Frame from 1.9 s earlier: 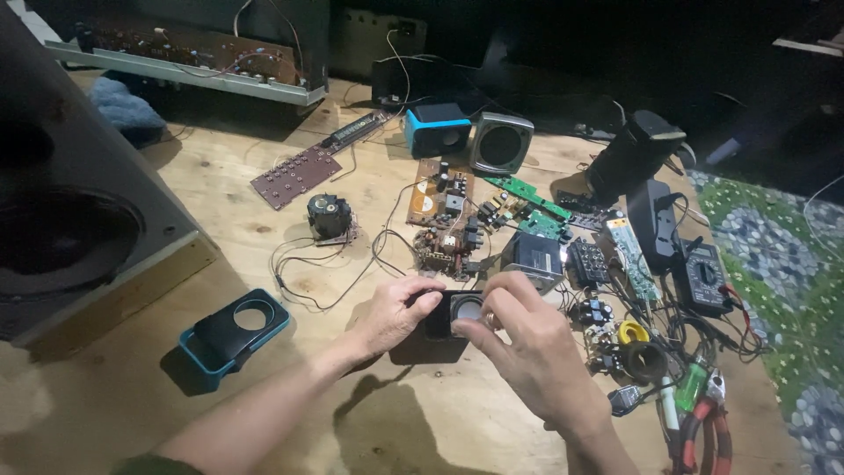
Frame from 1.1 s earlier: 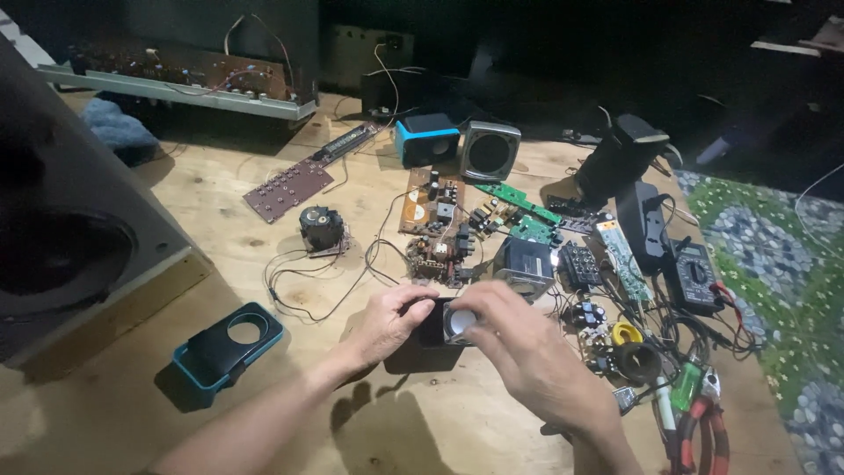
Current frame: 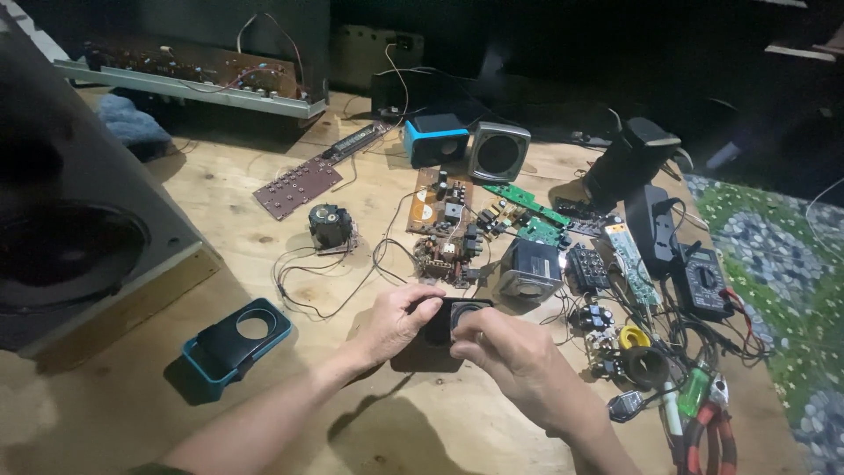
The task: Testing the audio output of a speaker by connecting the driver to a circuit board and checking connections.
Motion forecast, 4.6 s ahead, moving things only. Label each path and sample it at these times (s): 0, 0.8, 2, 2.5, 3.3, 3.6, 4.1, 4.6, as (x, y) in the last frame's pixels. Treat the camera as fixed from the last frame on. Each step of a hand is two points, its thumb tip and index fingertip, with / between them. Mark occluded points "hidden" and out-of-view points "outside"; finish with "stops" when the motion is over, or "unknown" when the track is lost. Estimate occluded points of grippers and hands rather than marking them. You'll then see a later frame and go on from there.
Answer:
small thin screwdriver: hidden (490, 300) (488, 301) (488, 303) (463, 287) hidden hidden hidden
right hand: (462, 351)/(461, 340) (498, 305)/(494, 290) (489, 309)/(483, 296) (488, 312)/(483, 298) (468, 290)/(476, 268) (482, 311)/(467, 265) (485, 311)/(474, 260) (478, 315)/(469, 258)

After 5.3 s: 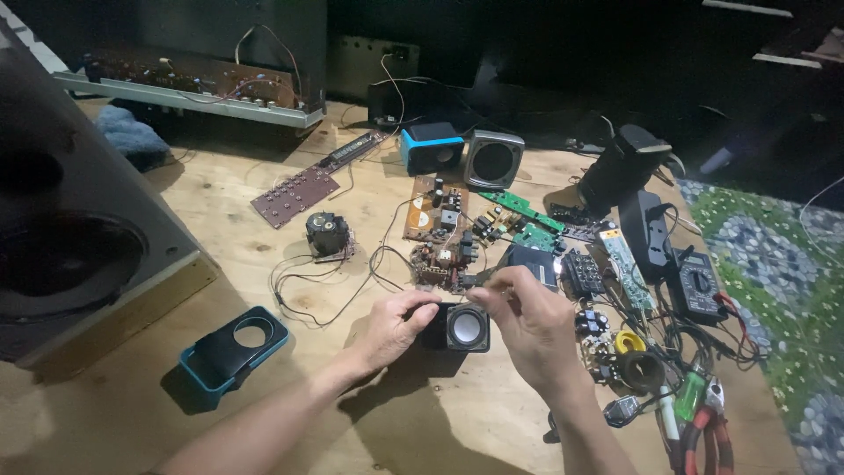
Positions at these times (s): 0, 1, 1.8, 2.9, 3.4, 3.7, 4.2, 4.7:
right hand: (473, 294)/(487, 290) (479, 293)/(484, 260) (483, 317)/(474, 277) (490, 263)/(495, 316) (513, 253)/(485, 307) (605, 255)/(556, 305) (567, 247)/(542, 308) (564, 246)/(539, 310)

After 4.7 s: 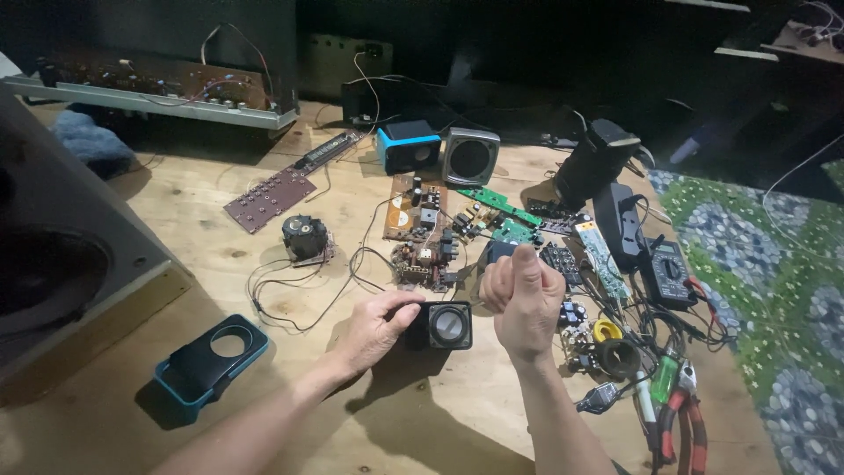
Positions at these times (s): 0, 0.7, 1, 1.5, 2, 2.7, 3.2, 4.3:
right hand: (534, 240)/(512, 303) (497, 256)/(497, 310) (462, 289)/(483, 333) (456, 292)/(480, 332) (481, 273)/(472, 288) (475, 279)/(473, 231) (479, 282)/(475, 234) (480, 271)/(488, 231)

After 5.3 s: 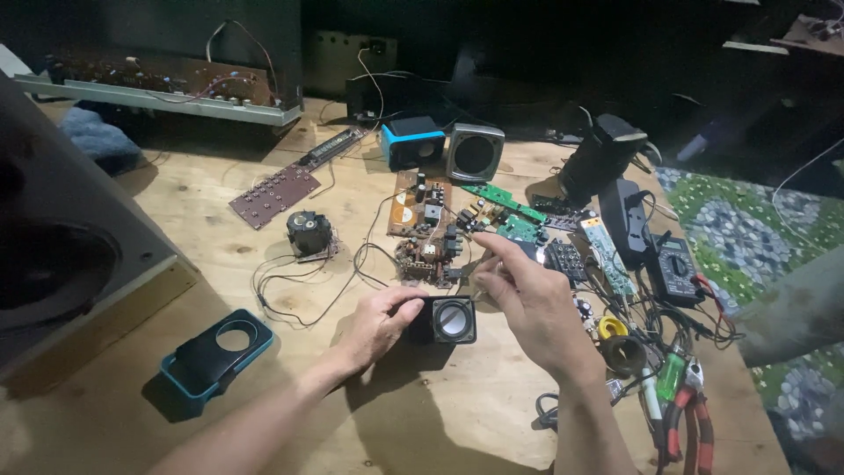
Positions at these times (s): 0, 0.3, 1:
right hand: (479, 278)/(473, 233) (486, 268)/(490, 243) (492, 285)/(472, 248)

